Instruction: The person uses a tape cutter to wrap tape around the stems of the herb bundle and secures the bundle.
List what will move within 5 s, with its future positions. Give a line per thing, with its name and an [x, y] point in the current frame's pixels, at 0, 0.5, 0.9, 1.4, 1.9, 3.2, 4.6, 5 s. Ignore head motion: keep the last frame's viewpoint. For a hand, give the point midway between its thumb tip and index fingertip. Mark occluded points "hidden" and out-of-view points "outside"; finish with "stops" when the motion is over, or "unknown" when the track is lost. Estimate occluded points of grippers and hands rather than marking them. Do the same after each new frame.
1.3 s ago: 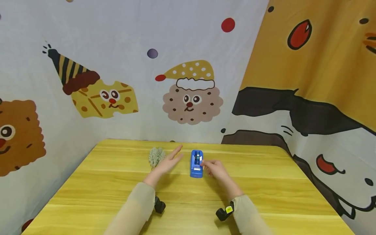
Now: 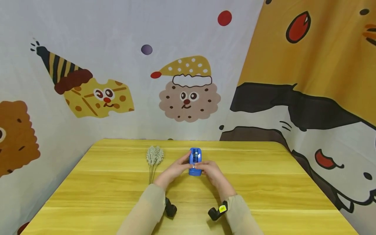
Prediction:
clear tape strip: hidden hidden hidden hidden hidden [196, 171] [196, 178] [196, 181]
right hand: [196, 166] [196, 166] [196, 165] [196, 164] [197, 166] [197, 178] [198, 190] [198, 192]

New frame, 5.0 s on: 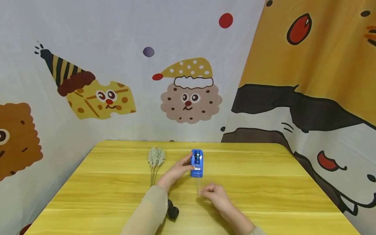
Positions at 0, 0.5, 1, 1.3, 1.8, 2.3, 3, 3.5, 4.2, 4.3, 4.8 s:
dried herb bundle: [154, 170] [154, 170] [154, 170] [154, 170] [154, 170] [158, 179] [157, 178] [158, 180] [158, 167] [158, 164] [160, 158]

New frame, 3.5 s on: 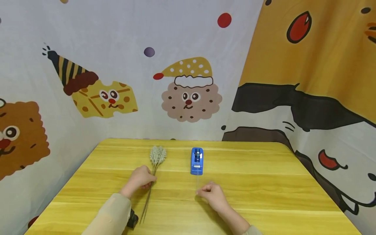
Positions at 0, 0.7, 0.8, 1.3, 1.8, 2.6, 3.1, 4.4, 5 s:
dried herb bundle: [154, 174] [152, 161] [152, 158] [152, 152] [150, 172] [174, 211] [194, 202] [198, 183] [198, 181]
left hand: [153, 183] [153, 168] [154, 165] [152, 158] [149, 182] [174, 210] [191, 202] [198, 187] [197, 186]
right hand: [198, 194] [198, 195] [197, 194] [197, 194] [199, 192] [200, 186] [201, 182] [199, 185] [199, 188]

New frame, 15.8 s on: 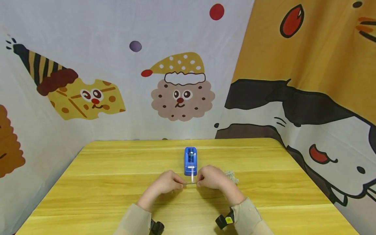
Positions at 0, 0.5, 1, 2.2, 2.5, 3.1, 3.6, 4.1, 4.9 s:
dried herb bundle: [197, 183] [197, 182] [197, 182] [197, 179] [197, 178] [197, 177] [197, 176] stops
left hand: [185, 187] [185, 186] [185, 186] [185, 182] [184, 179] [183, 179] [183, 178] [182, 178] [181, 175]
right hand: [199, 186] [199, 186] [200, 186] [198, 182] [198, 181] [196, 179] stops

